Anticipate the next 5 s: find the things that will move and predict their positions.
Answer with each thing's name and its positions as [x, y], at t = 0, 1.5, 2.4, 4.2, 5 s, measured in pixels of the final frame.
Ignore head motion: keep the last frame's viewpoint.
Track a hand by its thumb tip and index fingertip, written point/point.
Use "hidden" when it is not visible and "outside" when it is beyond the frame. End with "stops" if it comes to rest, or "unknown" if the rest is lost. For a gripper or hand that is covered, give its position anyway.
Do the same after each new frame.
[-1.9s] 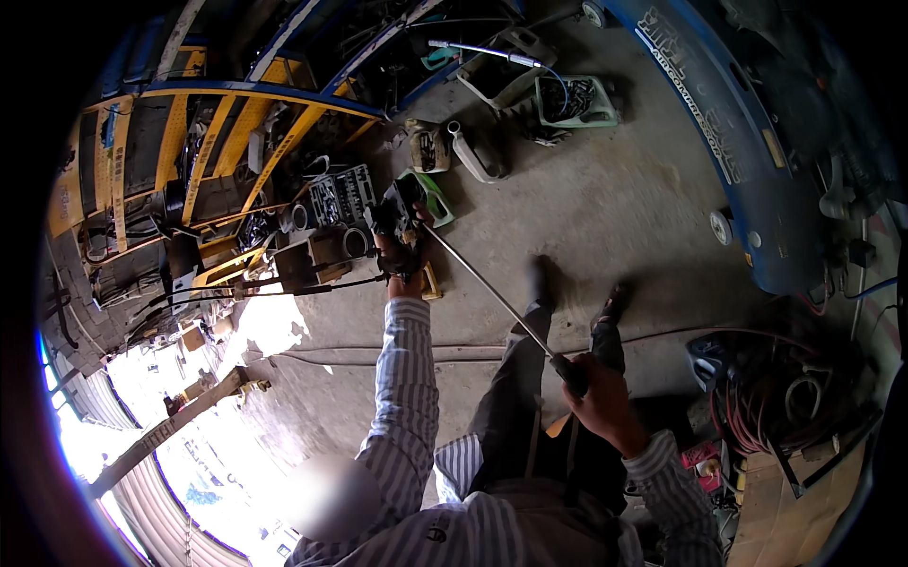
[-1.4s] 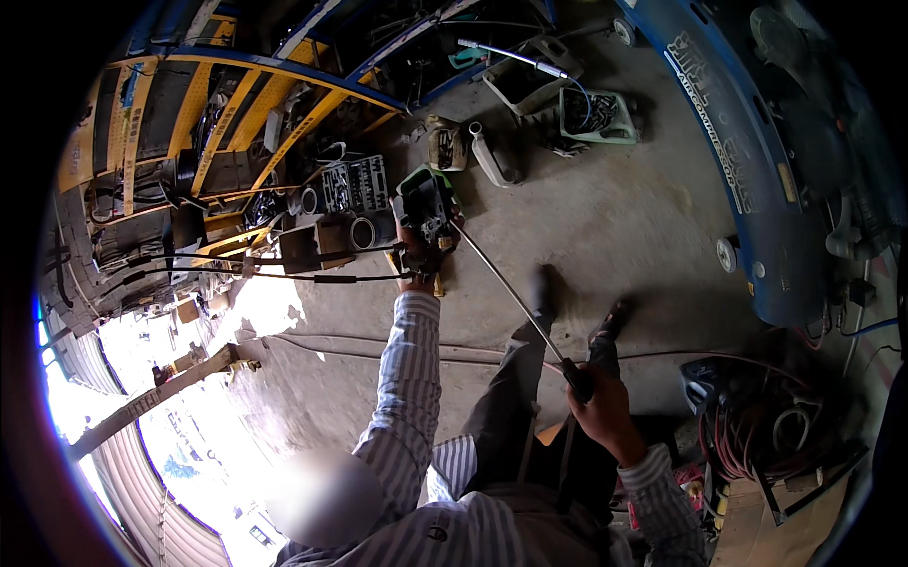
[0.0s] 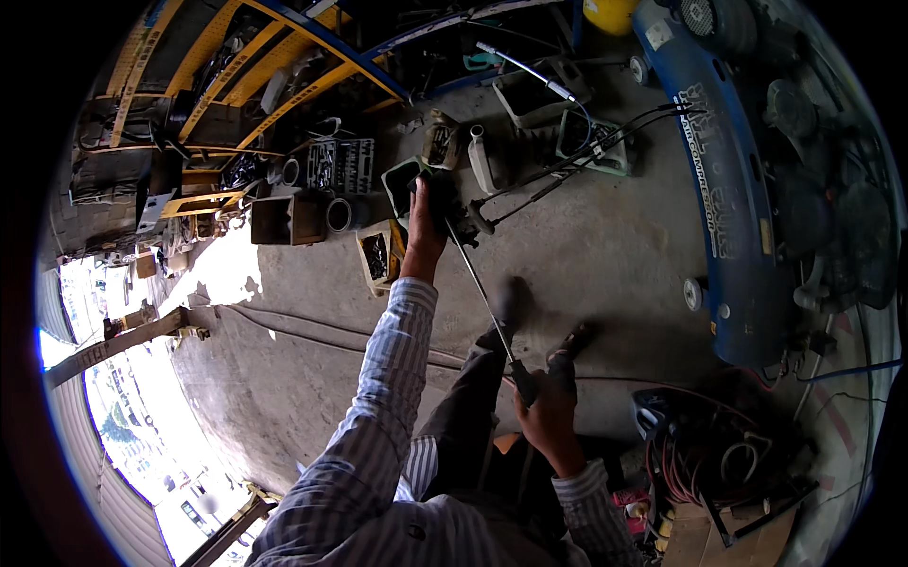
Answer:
car door latch with two cables: [444, 207] [426, 208] [408, 220] [271, 398] [201, 407]
long-nozzle air blow gun: [519, 371] [521, 376] [527, 370] [513, 302] hidden
left hand: [419, 179]/[439, 176] [393, 186]/[421, 176] [369, 205]/[404, 190] [258, 407]/[261, 384] [196, 407]/[193, 386]
right hand: [516, 390]/[528, 384] [521, 395]/[530, 389] [527, 392]/[536, 380] [459, 413]/[467, 406] [201, 395]/[199, 385]

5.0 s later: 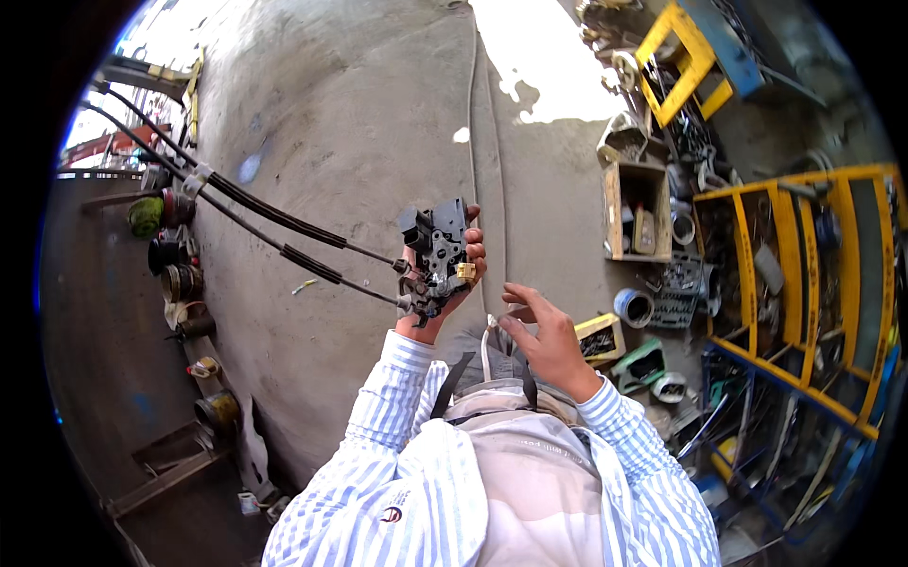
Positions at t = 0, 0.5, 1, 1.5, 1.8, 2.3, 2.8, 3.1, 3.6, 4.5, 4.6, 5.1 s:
car door latch with two cables: [436, 258] [392, 15] outside outside outside outside outside outside hidden hidden hidden hidden
left hand: [419, 224]/[476, 210] [374, 11]/[416, 8] outside outside outside outside outside unknown
right hand: [504, 323]/[511, 286] [409, 20]/outside outside outside outside outside outside unknown

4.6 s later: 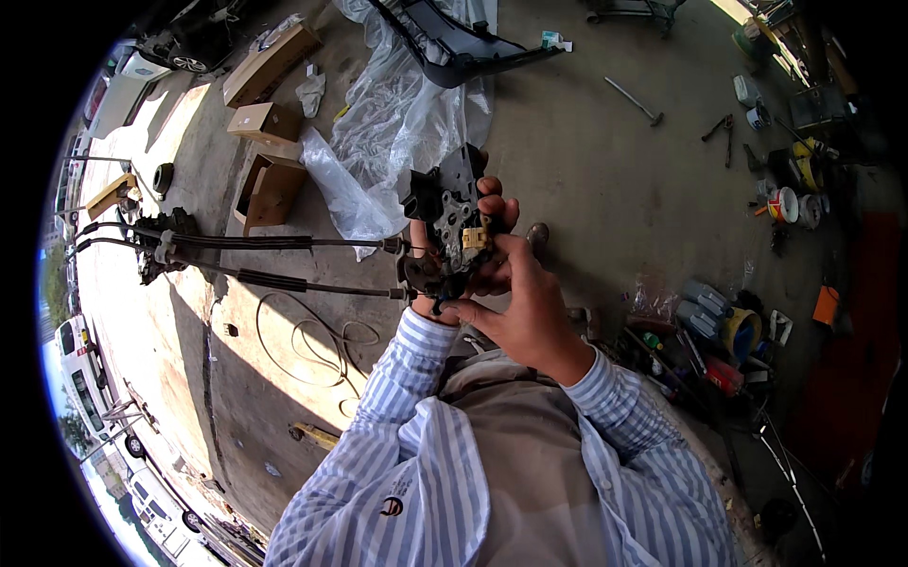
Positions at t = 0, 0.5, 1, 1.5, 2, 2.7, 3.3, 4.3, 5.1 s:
car door latch with two cables: [447, 227] [569, 4] outside outside outside outside hidden hidden hidden
left hand: [417, 196]/[481, 157] outside outside outside outside unknown
right hand: [448, 309]/[488, 239] [572, 37]/[590, 30] outside outside outside outside unknown

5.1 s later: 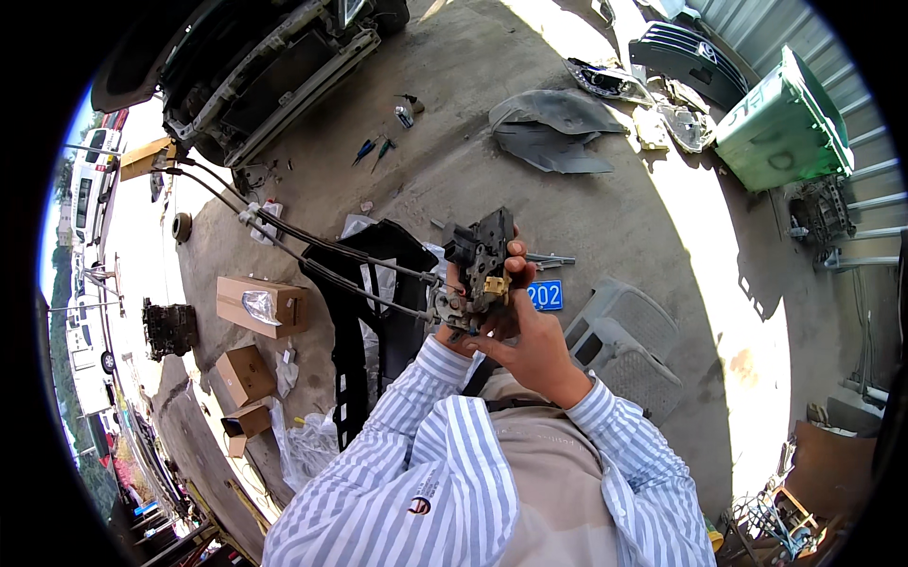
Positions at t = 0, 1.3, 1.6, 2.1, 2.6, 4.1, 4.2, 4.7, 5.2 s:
car door latch with two cables: [477, 269] [340, 59] [326, 64] [348, 133] [349, 161] [340, 122] stops
oil can with green spout: [416, 106] [416, 106] [416, 106] [416, 106] [416, 106] [366, 105] stops
left hand: [466, 246]/[516, 229] [331, 61]/[347, 46] [310, 70]/[326, 57] [338, 136]/[346, 128] [331, 168]/[345, 152] [322, 126]/[336, 111] stops
right hand: [476, 342]/[504, 310] [354, 63]/[353, 54] [348, 58]/[347, 56] [407, 109]/[411, 106] [420, 112]/[421, 100] [373, 111]/[362, 110] stops

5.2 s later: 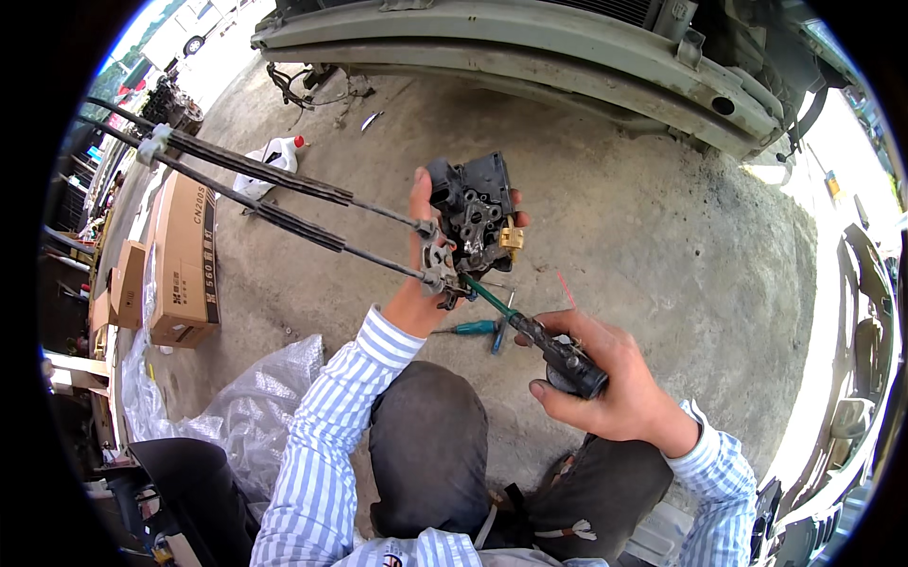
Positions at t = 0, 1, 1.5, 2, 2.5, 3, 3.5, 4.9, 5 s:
car door latch with two cables: [470, 225] [466, 226] [461, 225] [464, 226] [462, 227] [467, 229] [462, 226] [451, 220] [453, 221]

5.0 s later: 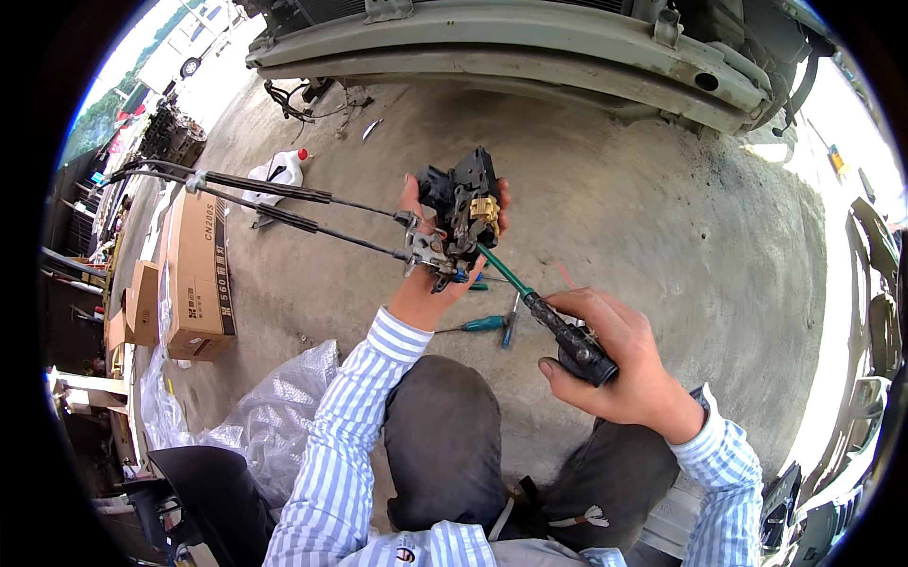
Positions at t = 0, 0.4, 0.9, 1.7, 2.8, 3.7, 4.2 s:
car door latch with two cables: [457, 214] [464, 218] [477, 220] [470, 226] [459, 225] [459, 220] [472, 226]
oil can with green spout: [580, 349] [579, 346] [577, 332] [659, 313] [561, 321] [571, 315] [584, 309]
left hand: [404, 176]/[494, 178] [408, 174]/[486, 178] [421, 177]/[494, 187] [418, 186]/[485, 185] [420, 193]/[483, 191] [422, 193]/[486, 192] [426, 194]/[501, 199]
right hand: [552, 368]/[552, 305] [555, 361]/[553, 302] [555, 348]/[556, 293] [650, 294]/[660, 281] [543, 338]/[543, 288] [547, 336]/[549, 287] [560, 334]/[558, 290]

